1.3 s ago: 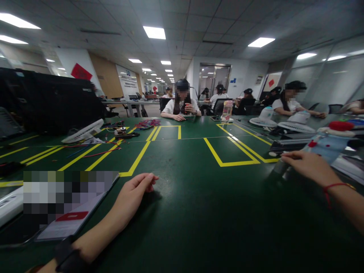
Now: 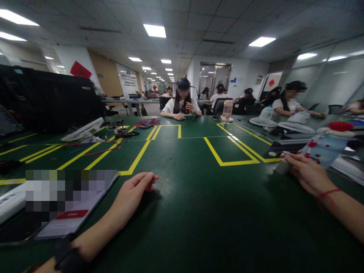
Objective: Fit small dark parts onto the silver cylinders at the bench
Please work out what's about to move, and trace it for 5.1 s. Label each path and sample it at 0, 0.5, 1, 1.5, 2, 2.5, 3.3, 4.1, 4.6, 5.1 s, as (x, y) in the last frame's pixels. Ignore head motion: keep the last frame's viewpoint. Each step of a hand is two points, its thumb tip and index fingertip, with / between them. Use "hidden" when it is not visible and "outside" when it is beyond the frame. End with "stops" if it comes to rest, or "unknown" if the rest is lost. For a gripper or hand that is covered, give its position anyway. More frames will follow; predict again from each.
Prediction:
silver cylinder: (283, 166) (283, 166) (285, 167) (237, 173) (199, 200) (203, 198) hidden (277, 166) (277, 166) hidden
left hand: (153, 174)/(158, 178) (153, 174)/(158, 178) (154, 174)/(158, 178) (156, 174)/(160, 178) (177, 185)/(180, 181) (195, 192)/(197, 191) (163, 176)/(167, 177) (165, 177)/(168, 181) stops
right hand: (284, 158)/(283, 154) (286, 159)/(284, 156) (286, 157)/(283, 154) (237, 173)/(234, 162) (202, 218)/(198, 182) (206, 209)/(203, 194) (256, 160)/(266, 153) (283, 155)/(287, 159) (276, 156)/(281, 159) unknown

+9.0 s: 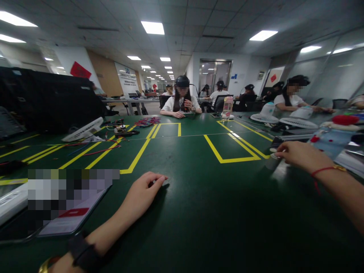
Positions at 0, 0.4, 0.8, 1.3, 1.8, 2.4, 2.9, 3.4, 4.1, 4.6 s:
silver cylinder: (272, 162) (271, 160) (220, 174) (202, 194) (206, 194) (256, 155) (270, 162) (270, 162) (270, 162) (219, 173)
left hand: (165, 176)/(167, 179) (165, 176)/(168, 179) (165, 177)/(168, 180) (196, 192)/(202, 187) (192, 182)/(194, 184) (169, 175)/(173, 175) (164, 175)/(168, 177) stops
right hand: (276, 154)/(278, 153) (271, 159)/(276, 157) (228, 174)/(223, 164) (203, 208)/(201, 179) (206, 204)/(200, 188) (250, 158)/(253, 153) (207, 195)/(202, 183) (273, 152)/(272, 153) (268, 152)/(276, 153) (225, 173)/(216, 162)

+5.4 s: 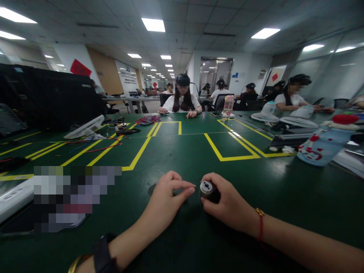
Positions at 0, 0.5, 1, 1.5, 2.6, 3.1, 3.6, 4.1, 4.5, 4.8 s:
silver cylinder: (206, 190) (258, 160) (267, 163) (267, 163) (267, 163) (267, 163) (267, 163) (261, 161) (198, 195) (200, 196)
small dark part: (197, 198) (197, 198) hidden hidden hidden hidden hidden hidden (199, 189) (198, 191)
left hand: (193, 189)/(196, 187) (164, 170)/(167, 167) (165, 173)/(168, 171) (166, 173)/(169, 173) (167, 174)/(169, 175) (167, 174)/(170, 176) (168, 174)/(170, 176) (168, 174)/(170, 176) (169, 174)/(171, 176) (197, 187)/(202, 185)
right hand: (205, 200)/(202, 186) (253, 163)/(257, 160) (202, 198)/(196, 197) (269, 154)/(269, 156) (269, 154)/(272, 154) unknown

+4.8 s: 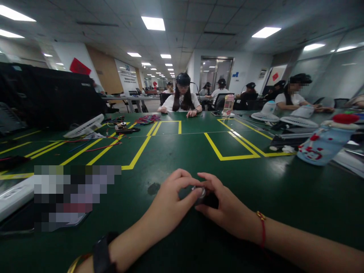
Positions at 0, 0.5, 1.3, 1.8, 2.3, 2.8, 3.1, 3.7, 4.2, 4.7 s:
silver cylinder: (200, 196) (205, 192) (269, 162) (269, 162) (269, 162) (232, 163) (197, 190) (207, 190) (255, 154) (266, 160)
small dark part: (198, 190) (197, 193) (196, 198) stops
left hand: (198, 186)/(202, 184) (198, 200)/(200, 193) (163, 170)/(164, 165) (163, 170)/(165, 166) (164, 171)/(165, 168) (165, 171)/(166, 168) (168, 173)/(170, 169) (193, 188)/(194, 190) (168, 172)/(170, 172) (168, 173)/(170, 174)
right hand: (201, 210)/(198, 176) (207, 200)/(203, 184) (205, 193)/(199, 184) (273, 151)/(274, 151) unknown

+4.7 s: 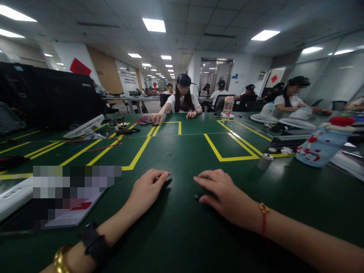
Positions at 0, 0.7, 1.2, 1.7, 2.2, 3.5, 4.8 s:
silver cylinder: (265, 162) (265, 162) (265, 162) (249, 157) (200, 192) hidden (269, 161)
left hand: (168, 173)/(170, 175) (168, 174)/(170, 176) (168, 173)/(170, 176) (169, 174)/(170, 177) (177, 178)/(180, 175) (169, 173)/(170, 174) (168, 173)/(171, 177)
right hand: (207, 190)/(201, 178) (269, 151)/(272, 154) (266, 151)/(271, 153) (249, 155)/(249, 151) (200, 204)/(199, 174) (256, 157)/(267, 152) (275, 152)/(274, 153)

